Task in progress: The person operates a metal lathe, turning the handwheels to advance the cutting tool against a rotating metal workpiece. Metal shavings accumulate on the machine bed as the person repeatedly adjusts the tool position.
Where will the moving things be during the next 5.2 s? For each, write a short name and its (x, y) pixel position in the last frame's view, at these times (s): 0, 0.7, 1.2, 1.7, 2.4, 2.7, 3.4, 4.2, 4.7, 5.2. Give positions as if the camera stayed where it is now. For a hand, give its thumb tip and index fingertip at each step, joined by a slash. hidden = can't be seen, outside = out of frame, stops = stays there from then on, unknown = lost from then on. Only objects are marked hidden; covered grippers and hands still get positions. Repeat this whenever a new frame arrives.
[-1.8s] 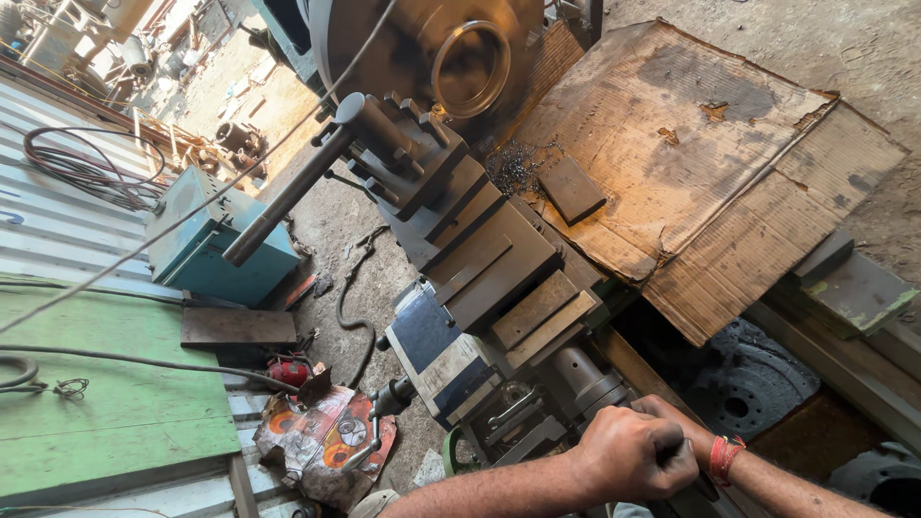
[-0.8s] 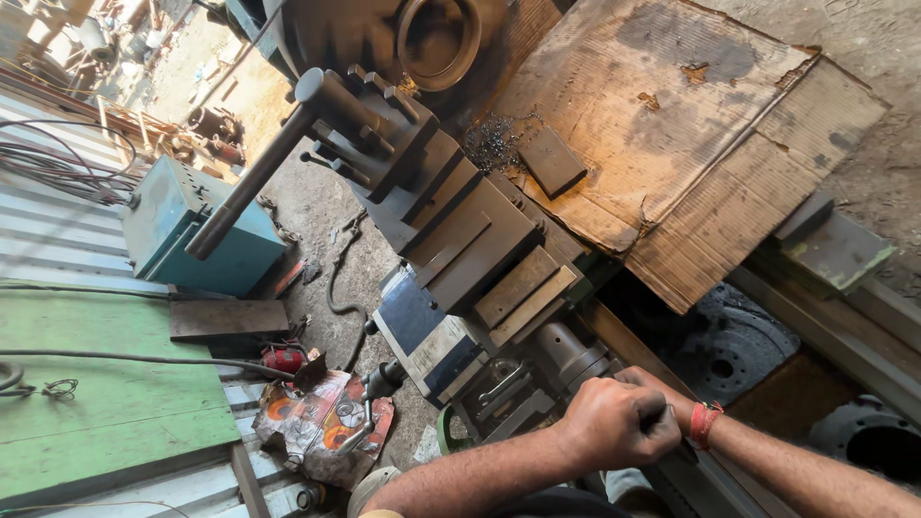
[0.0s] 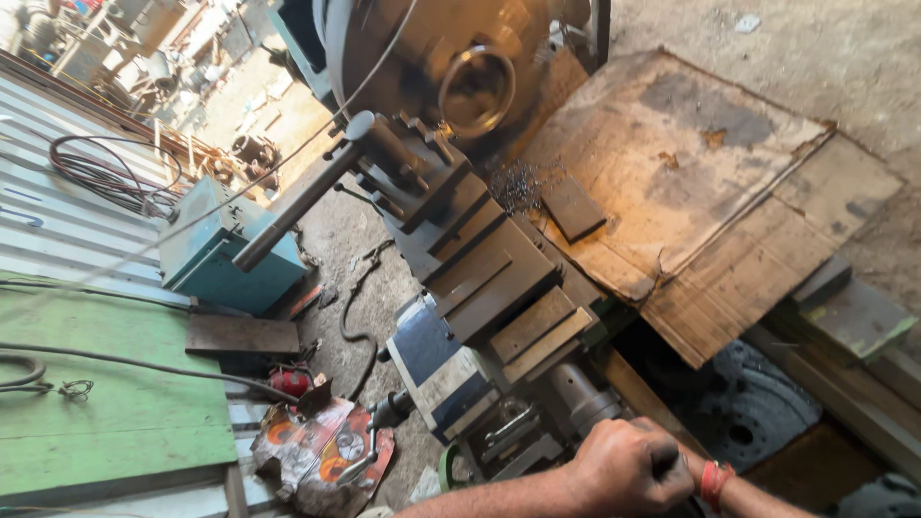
lathe feed handwheel with ball crank: (661, 462) (661, 459) (662, 461) (667, 454) (668, 457) (667, 459) (666, 455) (669, 457) (674, 455) (602, 468)
left hand: (679, 467)/(653, 474) (674, 467)/(649, 475) (678, 467)/(652, 472) (679, 462)/(658, 468) (684, 461)/(664, 466) (679, 462)/(667, 465) (679, 458)/(669, 457) (679, 462)/(672, 465) (685, 464)/(674, 463) (587, 479)/(582, 473)
right hand: (629, 431)/(613, 426) (646, 395)/(624, 386) (631, 415)/(608, 407) (647, 411)/(617, 409) (674, 437)/(664, 442) (680, 428)/(669, 447) (681, 440)/(670, 457) (681, 446)/(669, 462) (680, 440)/(671, 455) (628, 496)/(621, 403)

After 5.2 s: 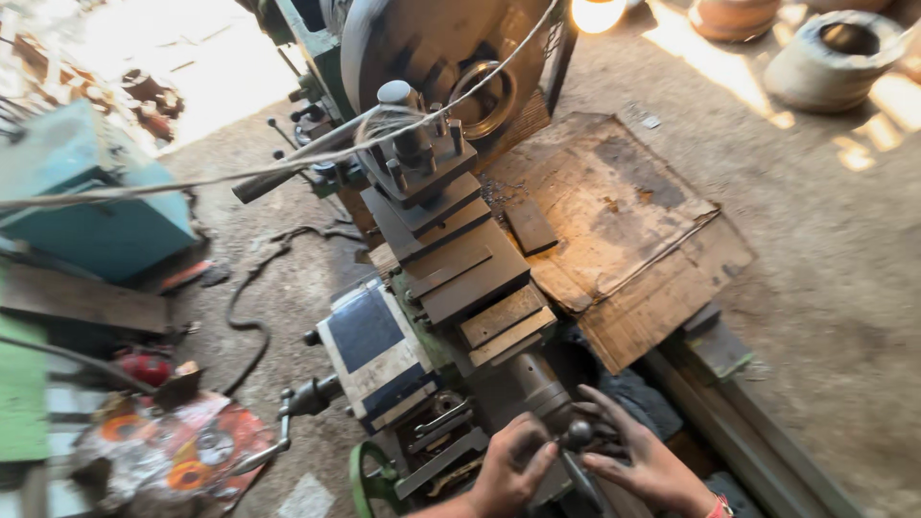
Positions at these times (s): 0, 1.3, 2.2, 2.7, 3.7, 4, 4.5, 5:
left hand: (556, 448)/(548, 445) (572, 444)/(580, 430) (569, 460)/(576, 450) (567, 467)/(569, 458) (565, 468)/(571, 460) (559, 472)/(565, 463) stops
right hand: (590, 462)/(584, 390) (526, 432)/(567, 420) (560, 450)/(581, 441) (562, 448)/(582, 443) stops

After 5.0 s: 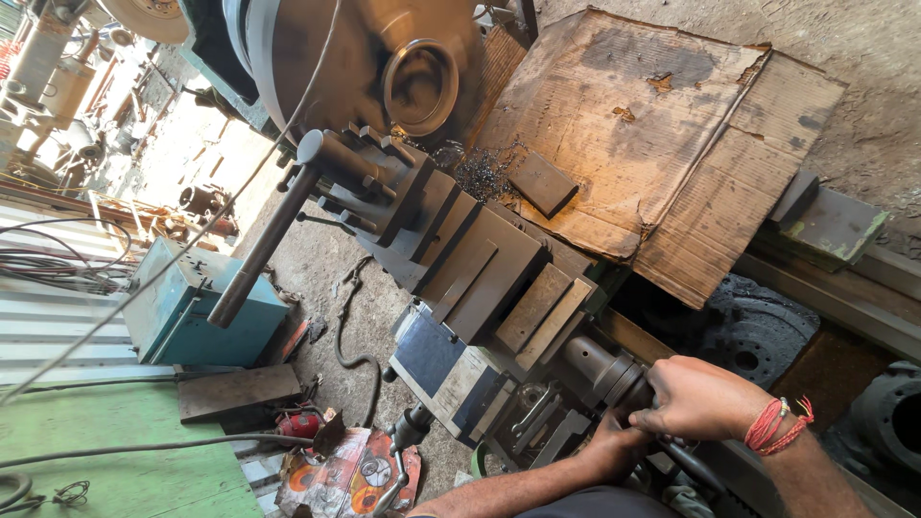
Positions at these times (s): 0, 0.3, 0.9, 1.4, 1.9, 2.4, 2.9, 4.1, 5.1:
right hand: (637, 422)/(669, 403) (636, 421)/(672, 410) (637, 421)/(676, 410) (636, 422)/(667, 412) (635, 422)/(669, 407) (634, 422)/(664, 410) (633, 422)/(657, 412) (638, 419)/(656, 406) (639, 418)/(647, 411)

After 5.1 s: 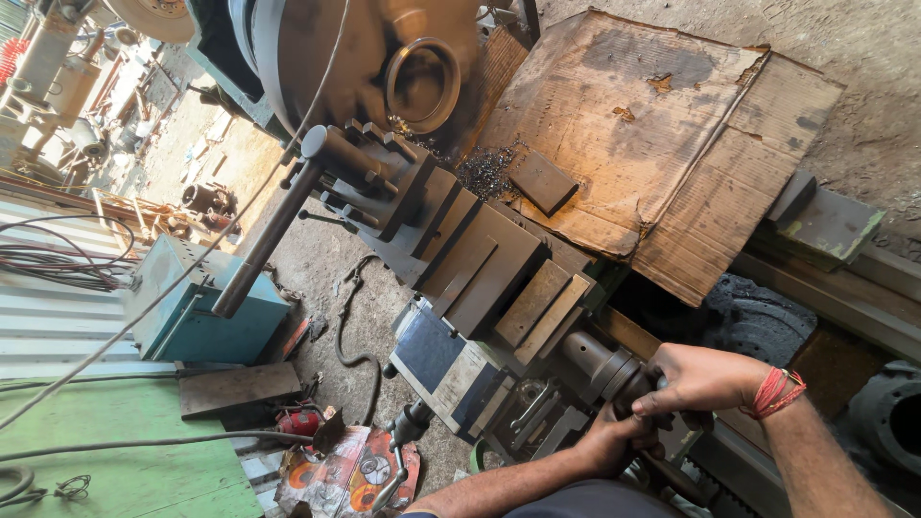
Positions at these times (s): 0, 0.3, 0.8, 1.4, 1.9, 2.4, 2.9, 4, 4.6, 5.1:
lathe feed handwheel with ball crank: (643, 416) (643, 415) (643, 416) (642, 416) (642, 415) (642, 414) (641, 410) (638, 409) (644, 406) (661, 406)
left hand: (648, 416)/(658, 408) (647, 415)/(657, 407) (649, 413)/(652, 413) (650, 414)/(652, 421) (649, 418)/(654, 427) (646, 405)/(656, 426) (646, 407)/(654, 425) (644, 405)/(650, 430) (645, 400)/(664, 423) (676, 413)/(691, 419)
right hand: (641, 412)/(649, 406) (639, 412)/(646, 405) (641, 411)/(647, 409) (639, 411)/(645, 409) (640, 412)/(645, 408) (640, 408)/(646, 406) (643, 410)/(646, 407) (642, 408)/(646, 402) (644, 395)/(658, 403) (603, 397)/(664, 372)

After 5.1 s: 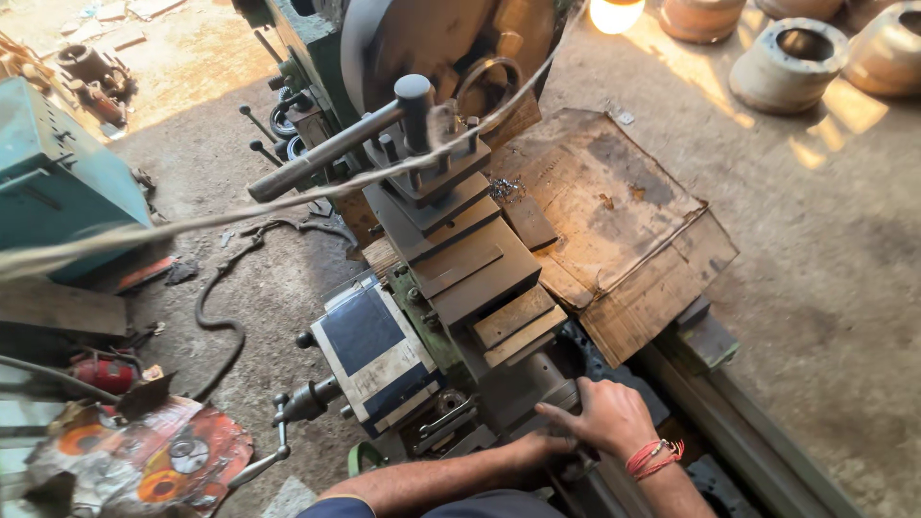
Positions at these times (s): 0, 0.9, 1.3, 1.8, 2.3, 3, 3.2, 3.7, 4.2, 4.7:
left hand: (580, 445)/(589, 454) (582, 426)/(568, 450) (581, 427)/(559, 450) (579, 426)/(581, 450) (580, 425)/(576, 434) (593, 418)/(592, 430) (598, 417)/(596, 429) (597, 420)/(599, 433) (598, 423)/(600, 436) (597, 433)/(596, 435)
right hand: (540, 412)/(589, 406) (581, 360)/(588, 379) (576, 362)/(583, 378) (577, 364)/(588, 381) (584, 360)/(591, 376) (595, 358)/(602, 374) stops

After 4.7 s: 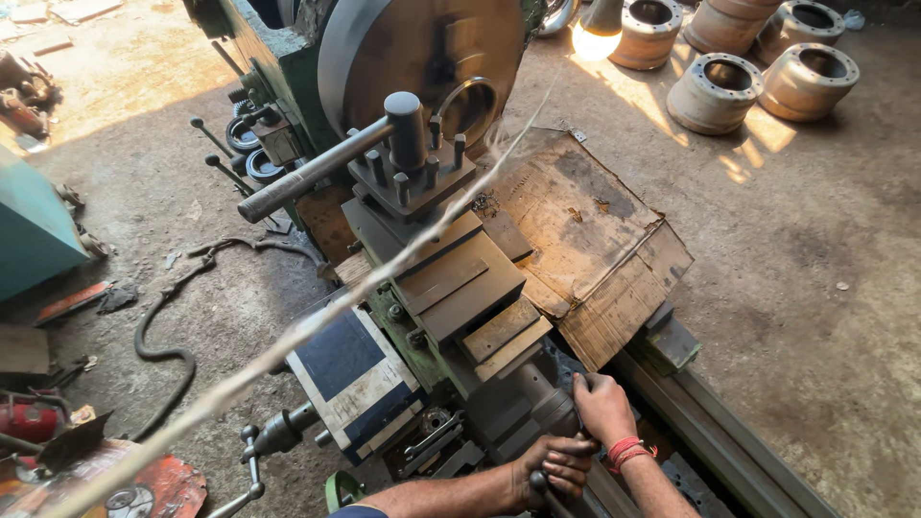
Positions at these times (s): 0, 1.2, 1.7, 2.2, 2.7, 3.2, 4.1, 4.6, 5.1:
lathe feed handwheel with ball crank: (573, 435) (573, 428) (566, 438) (554, 446) stops
left hand: (585, 442)/(584, 444) (586, 438)/(585, 435) (581, 440)/(559, 441) (569, 453)/(572, 445) stops
right hand: (576, 374)/(580, 385) (572, 372)/(574, 389) (566, 373)/(569, 398) (558, 379)/(557, 400) (557, 381)/(555, 405) (556, 381)/(552, 405) (552, 384)/(547, 407) stops

